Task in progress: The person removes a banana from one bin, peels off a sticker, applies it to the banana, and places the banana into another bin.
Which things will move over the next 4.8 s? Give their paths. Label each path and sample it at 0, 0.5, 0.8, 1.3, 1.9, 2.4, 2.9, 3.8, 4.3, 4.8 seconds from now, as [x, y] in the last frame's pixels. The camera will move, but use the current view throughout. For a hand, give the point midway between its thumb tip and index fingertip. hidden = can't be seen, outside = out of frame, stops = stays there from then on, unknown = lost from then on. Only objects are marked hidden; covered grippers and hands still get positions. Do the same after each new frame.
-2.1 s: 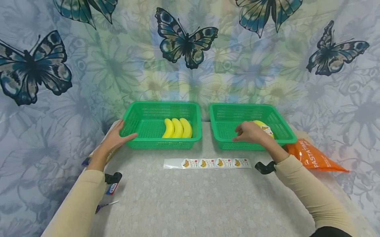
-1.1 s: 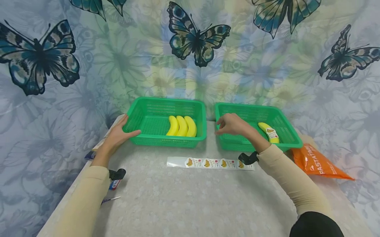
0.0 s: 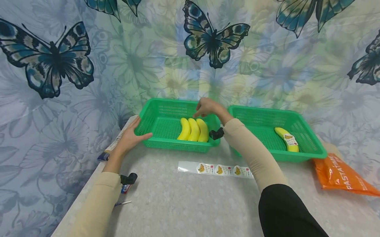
yellow banana: [186, 129] [186, 129] [186, 129] [186, 129] [184, 130] [183, 130] [183, 129] [193, 117] [207, 122] [223, 137]
right hand: [190, 114] [183, 116] [184, 120] [182, 124] [179, 128] [177, 128] [178, 126] [188, 115] [202, 120] [217, 130]

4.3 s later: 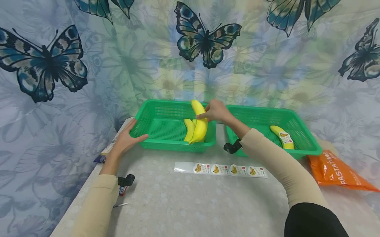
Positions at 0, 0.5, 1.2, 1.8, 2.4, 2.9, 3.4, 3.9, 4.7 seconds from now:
yellow banana: [201, 122] [217, 136] [230, 186] [234, 206] stops
right hand: [197, 120] [211, 129] [223, 174] [226, 194] stops

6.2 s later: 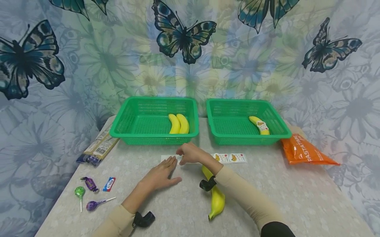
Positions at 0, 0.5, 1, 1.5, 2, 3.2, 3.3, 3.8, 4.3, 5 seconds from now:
white sticker with banana picture: [185, 160] [185, 160] [186, 160] [186, 160] [192, 158] [211, 158] [212, 159] [218, 166] [219, 176] [217, 185]
left hand: [174, 169] [174, 169] [174, 170] [174, 169] [174, 169] [192, 172] [196, 174] [206, 181] unknown
right hand: [174, 160] [179, 161] [178, 159] [179, 156] [185, 153] [208, 152] [210, 153] [216, 159] [215, 170] [213, 178]

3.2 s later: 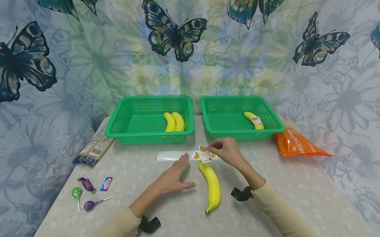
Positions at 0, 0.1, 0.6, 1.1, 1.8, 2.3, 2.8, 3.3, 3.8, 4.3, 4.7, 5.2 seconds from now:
white sticker with banana picture: [205, 154] [206, 155] [213, 161] [213, 172] [212, 180] stops
left hand: [187, 169] [192, 171] [202, 177] unknown
right hand: [203, 149] [204, 150] [210, 155] [210, 165] [208, 174] stops

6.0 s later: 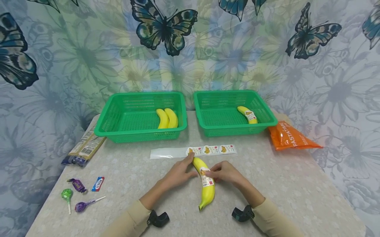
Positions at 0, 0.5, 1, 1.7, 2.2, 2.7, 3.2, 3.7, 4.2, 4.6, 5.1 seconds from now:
yellow banana: [208, 182] [207, 182] [208, 183] [207, 184] [208, 183] [212, 181] [218, 173] [229, 150] [240, 111] [243, 99] [240, 106]
white sticker with banana picture: [206, 178] [206, 179] [207, 178] [206, 179] [207, 178] [210, 175] [216, 168] [228, 146] [239, 109] [242, 96] [239, 103]
left hand: [192, 162] [192, 153] [201, 127] [204, 114] stops
right hand: [202, 174] [201, 174] [202, 177] [201, 177] [201, 175] [204, 173] [211, 166] [222, 142] [234, 107] [236, 95] [234, 102]

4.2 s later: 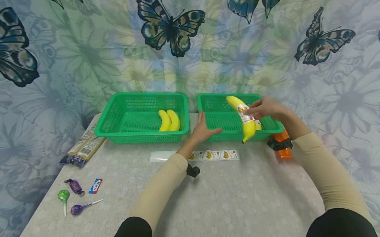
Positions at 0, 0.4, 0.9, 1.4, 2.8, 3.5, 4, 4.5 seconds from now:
yellow banana: [246, 117] [249, 104] [245, 111] [248, 119] [243, 121] stops
white sticker with banana picture: [245, 114] [248, 101] [244, 108] [247, 118] [244, 120] stops
right hand: [240, 111] [242, 100] [239, 106] [242, 116] [241, 121] [242, 116] [240, 114] [234, 114]

